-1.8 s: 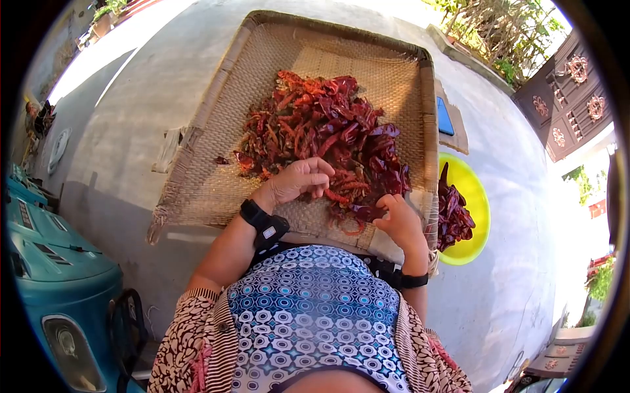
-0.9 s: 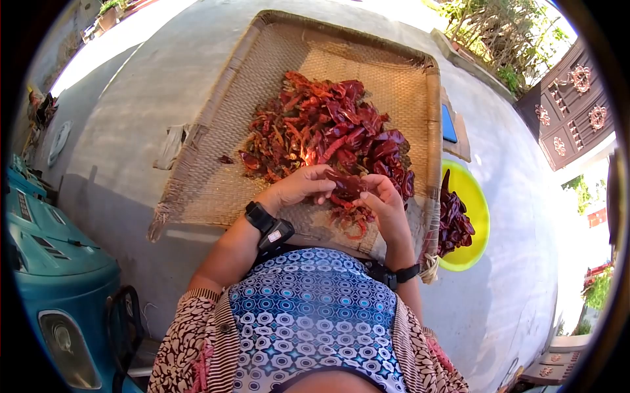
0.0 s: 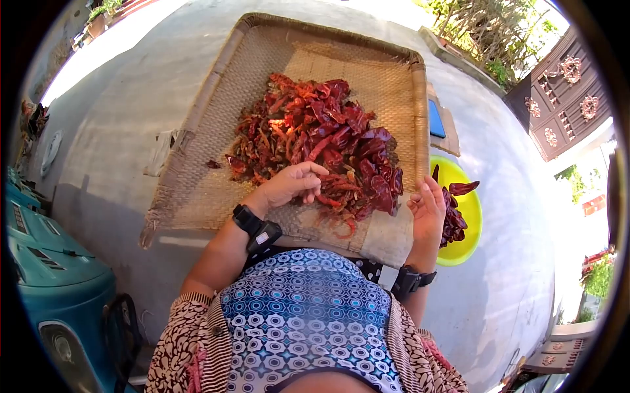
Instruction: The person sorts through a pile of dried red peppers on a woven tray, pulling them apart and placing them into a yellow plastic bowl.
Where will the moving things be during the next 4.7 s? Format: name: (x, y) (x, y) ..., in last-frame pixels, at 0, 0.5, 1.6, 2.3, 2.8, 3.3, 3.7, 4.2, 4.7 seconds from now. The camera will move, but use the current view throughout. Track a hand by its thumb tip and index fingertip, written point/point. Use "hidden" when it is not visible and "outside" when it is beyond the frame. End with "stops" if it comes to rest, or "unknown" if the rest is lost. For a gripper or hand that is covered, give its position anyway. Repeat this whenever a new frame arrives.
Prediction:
dried red pepper: (382, 192) (384, 178) hidden hidden hidden hidden hidden hidden hidden
dried red pepper: hidden hidden (389, 200) (323, 190) (441, 172) hidden hidden hidden hidden
dried red pepper: hidden hidden (397, 181) (397, 181) (397, 181) (395, 180) (373, 185) (324, 187) (455, 187)
right hand: (428, 184)/(421, 179) (395, 189)/(397, 187) (389, 204)/(394, 195) (328, 191)/(333, 184) (445, 183)/(444, 175) (397, 187)/(400, 170) (386, 186)/(391, 179) (335, 190)/(340, 184) (417, 187)/(414, 182)

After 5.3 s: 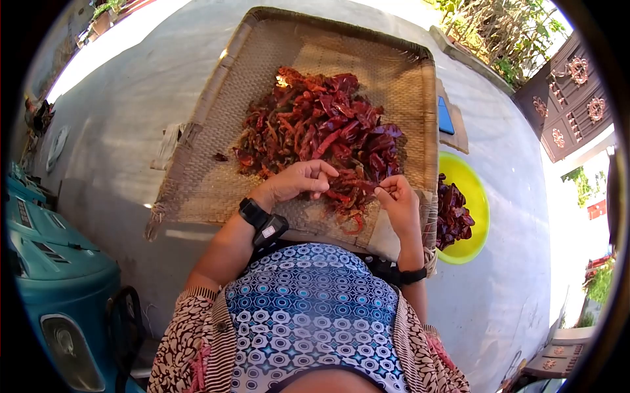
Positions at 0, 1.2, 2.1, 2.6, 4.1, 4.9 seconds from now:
dried red pepper: hidden (343, 157) (385, 160) hidden hidden hidden
dried red pepper: hidden hidden hidden hidden (405, 172) (330, 174)
left hand: (328, 183)/(336, 176) (325, 178)/(329, 182) (323, 170)/(330, 176) (325, 175)/(330, 176) stops
right hand: (378, 189)/(382, 185) (344, 162)/(345, 146) (401, 168)/(396, 168) (389, 180)/(406, 163) (416, 171)/(416, 166) (335, 183)/(333, 192)

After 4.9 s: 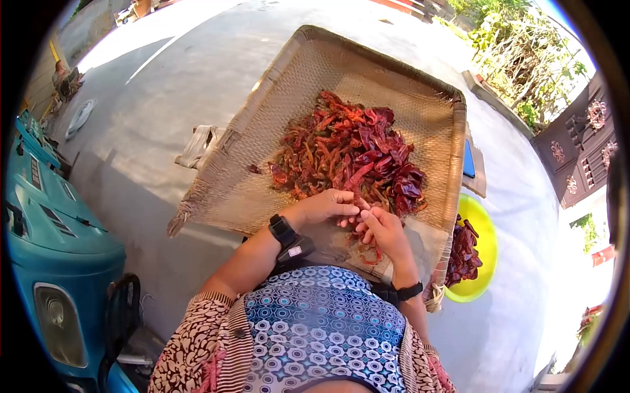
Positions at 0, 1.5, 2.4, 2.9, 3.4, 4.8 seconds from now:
dried red pepper: hidden hidden (413, 179) (361, 213) hidden hidden
right hand: (365, 213)/(360, 221) (378, 214)/(380, 206) (419, 187)/(423, 179) (367, 226)/(368, 217) (431, 212)/(435, 204) (467, 218)/(463, 213)

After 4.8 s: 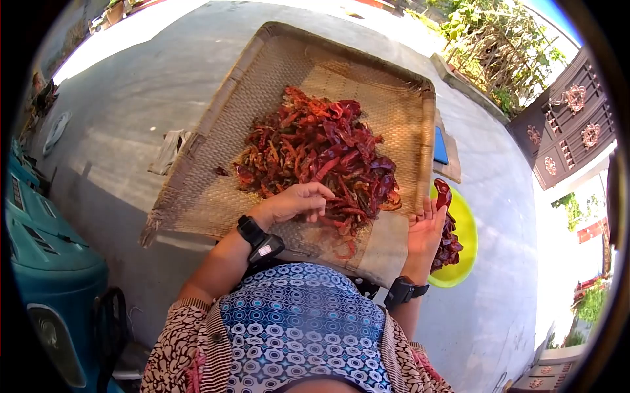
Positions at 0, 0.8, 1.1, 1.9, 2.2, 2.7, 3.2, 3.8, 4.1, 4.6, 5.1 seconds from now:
dried red pepper: hidden hidden hidden (386, 186) (389, 185) (336, 205) (420, 189) hidden hidden hidden hidden
dried red pepper: hidden hidden hidden hidden hidden hidden hidden (345, 159) (368, 175) (333, 208) hidden
right hand: (441, 205)/(436, 200) (353, 216)/(356, 209) (343, 217)/(344, 210) (380, 193)/(392, 181) (393, 193)/(401, 187) (351, 213)/(346, 203) (427, 205)/(424, 196) (352, 173)/(346, 159) (366, 180)/(368, 168) (345, 204)/(346, 199) (384, 190)/(387, 180)

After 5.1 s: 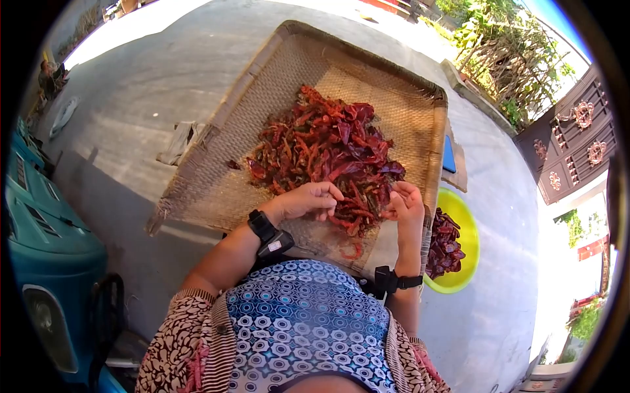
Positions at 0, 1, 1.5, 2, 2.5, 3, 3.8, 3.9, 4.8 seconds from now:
dried red pepper: hidden (347, 205) (409, 197) hidden hidden hidden hidden hidden hidden
dried red pepper: hidden (392, 168) (392, 168) (396, 169) (395, 170) (335, 194) hidden hidden hidden
dried red pepper: hidden hidden hidden hidden hidden (396, 196) (396, 196) (398, 198) (349, 210)
left hand: (335, 202)/(341, 200) (335, 197)/(340, 194) (335, 199)/(339, 201) (315, 172)/(336, 173) (318, 175)/(337, 170) (320, 175)/(332, 182) (319, 178)/(340, 179) (319, 178)/(340, 179) (324, 189)/(341, 195)
right hand: (395, 193)/(397, 184) (346, 213)/(350, 201) (407, 209)/(408, 203) (399, 177)/(405, 160) (393, 176)/(395, 170) (343, 206)/(344, 196) (400, 206)/(409, 196) (398, 207)/(404, 197) (356, 217)/(355, 208)

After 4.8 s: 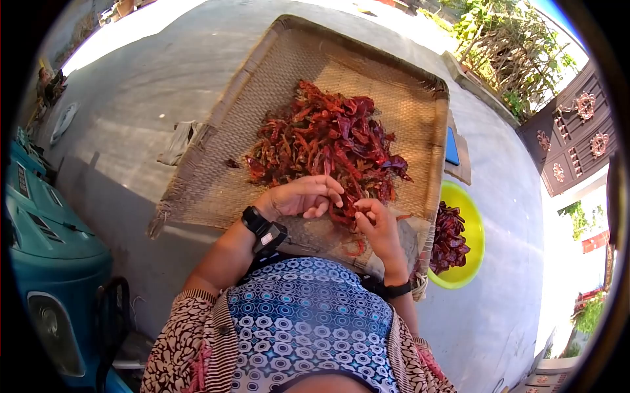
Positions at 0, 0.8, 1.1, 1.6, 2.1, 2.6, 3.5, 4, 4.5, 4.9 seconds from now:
dried red pepper: hidden (378, 156) (378, 149) (351, 188) (385, 188) hidden hidden hidden hidden hidden
dried red pepper: hidden hidden hidden hidden hidden hidden hidden hidden (354, 164) (340, 202)
left hand: (324, 186)/(341, 191) (322, 185)/(342, 189) (323, 184)/(342, 186) (328, 189)/(334, 186) (328, 186)/(341, 183) (326, 184)/(341, 183) (326, 185)/(341, 184) (326, 185)/(342, 183) (328, 183)/(340, 174) (327, 185)/(336, 196)
right hand: (358, 213)/(356, 205) (378, 164)/(384, 149) (398, 164)/(397, 158) (378, 190)/(372, 184) (407, 199)/(402, 195) (383, 185)/(389, 176) (395, 186)/(394, 185) (408, 182)/(403, 179) (367, 181)/(376, 176) (350, 212)/(357, 204)

